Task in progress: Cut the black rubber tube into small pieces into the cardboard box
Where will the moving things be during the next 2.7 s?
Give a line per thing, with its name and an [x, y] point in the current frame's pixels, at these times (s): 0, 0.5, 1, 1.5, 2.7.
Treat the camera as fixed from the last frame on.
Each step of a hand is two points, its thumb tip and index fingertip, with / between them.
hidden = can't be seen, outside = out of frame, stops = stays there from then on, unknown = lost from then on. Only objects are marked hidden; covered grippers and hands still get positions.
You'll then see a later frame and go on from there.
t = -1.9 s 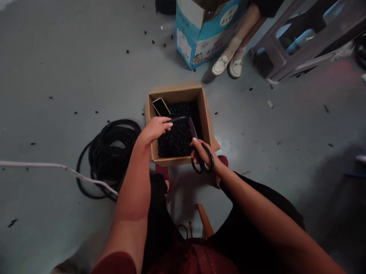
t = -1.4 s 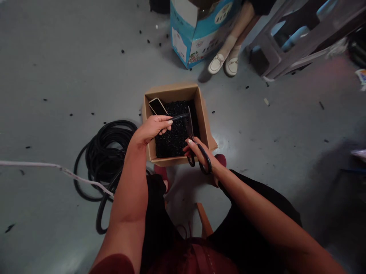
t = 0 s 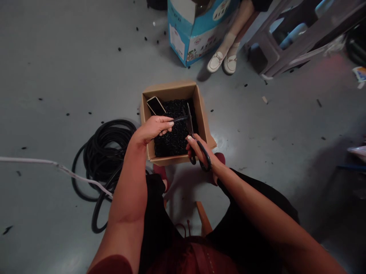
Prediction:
long black rubber tube: [177, 119] [176, 124] [170, 131] [172, 119] [175, 119]
left hand: [174, 125]/[176, 127] [173, 130]/[174, 132] [167, 134]/[166, 138] [168, 122]/[170, 124] [173, 122]/[172, 129]

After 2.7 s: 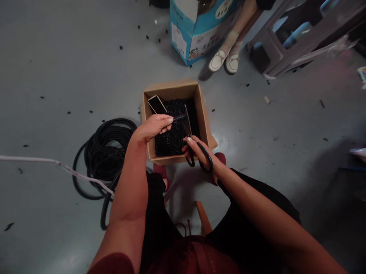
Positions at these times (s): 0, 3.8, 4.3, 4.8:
large black scissors: [192, 139] hidden [214, 169] [211, 173]
long black rubber tube: [177, 118] [194, 145] [192, 188] [181, 175]
left hand: [174, 121]/[173, 128] [188, 150]/[188, 147] [190, 244]/[196, 220] outside/[97, 247]

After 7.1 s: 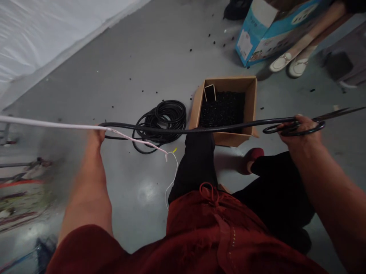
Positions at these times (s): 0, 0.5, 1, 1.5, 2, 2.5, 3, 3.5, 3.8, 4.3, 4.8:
large black scissors: [309, 118] [318, 124] [316, 125] [273, 141] [266, 128] [259, 117] [247, 105] [248, 98] [249, 99] [252, 99] [251, 102]
long black rubber tube: [255, 121] [261, 127] [260, 130] [248, 145] [241, 107] [230, 79] [235, 83] [238, 85] [240, 86] stops

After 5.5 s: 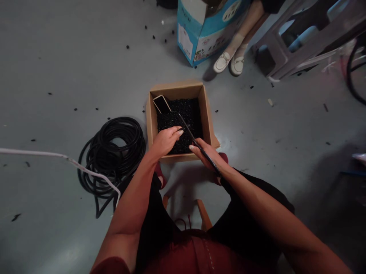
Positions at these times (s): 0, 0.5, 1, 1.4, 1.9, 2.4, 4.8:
large black scissors: [197, 144] [196, 147] [191, 154] [192, 153] [194, 146] [195, 146] hidden
long black rubber tube: [183, 129] [179, 134] [178, 141] [177, 131] [177, 126] [179, 130] [177, 133]
left hand: [181, 132]/[184, 130] [177, 140]/[180, 136] [176, 144]/[177, 146] [174, 135]/[178, 131] [174, 131]/[177, 126] [176, 134]/[180, 130] [173, 138]/[172, 145]
right hand: [190, 147]/[192, 149] [189, 149]/[193, 151] [184, 155]/[189, 159] [186, 151]/[189, 158] [189, 149]/[187, 148] [190, 149]/[186, 148] unknown

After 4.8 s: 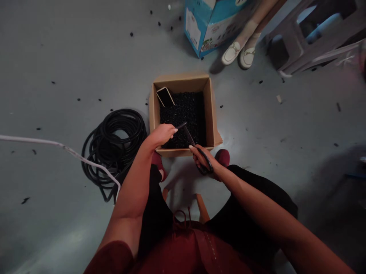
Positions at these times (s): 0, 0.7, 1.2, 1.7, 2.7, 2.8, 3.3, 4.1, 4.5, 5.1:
long black rubber tube: [180, 126] [179, 122] [181, 125] [182, 127] [180, 136] [179, 136] [180, 130] [181, 119] [183, 123] [185, 128]
left hand: [176, 131]/[174, 138] [175, 127]/[179, 127] [175, 129]/[179, 126] [178, 131]/[180, 127] [176, 138]/[175, 144] [176, 138]/[174, 144] [177, 133]/[176, 140] [179, 124]/[182, 121] [180, 126]/[183, 123] [181, 132]/[185, 129]

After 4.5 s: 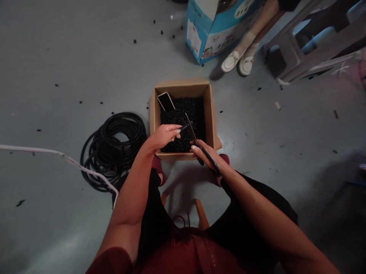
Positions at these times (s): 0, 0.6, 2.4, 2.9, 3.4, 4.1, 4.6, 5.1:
large black scissors: [198, 144] [197, 145] hidden [211, 139] [215, 134] [196, 142] [196, 142] hidden
long black rubber tube: [183, 128] [185, 133] [185, 136] [197, 146] [196, 136] [182, 123] [184, 126] [184, 129]
left hand: [180, 131]/[183, 128] [181, 137]/[185, 134] [181, 139]/[183, 141] [194, 151]/[195, 147] [189, 139]/[191, 137] [177, 128]/[180, 125] [179, 129]/[182, 127] [180, 132]/[182, 132]

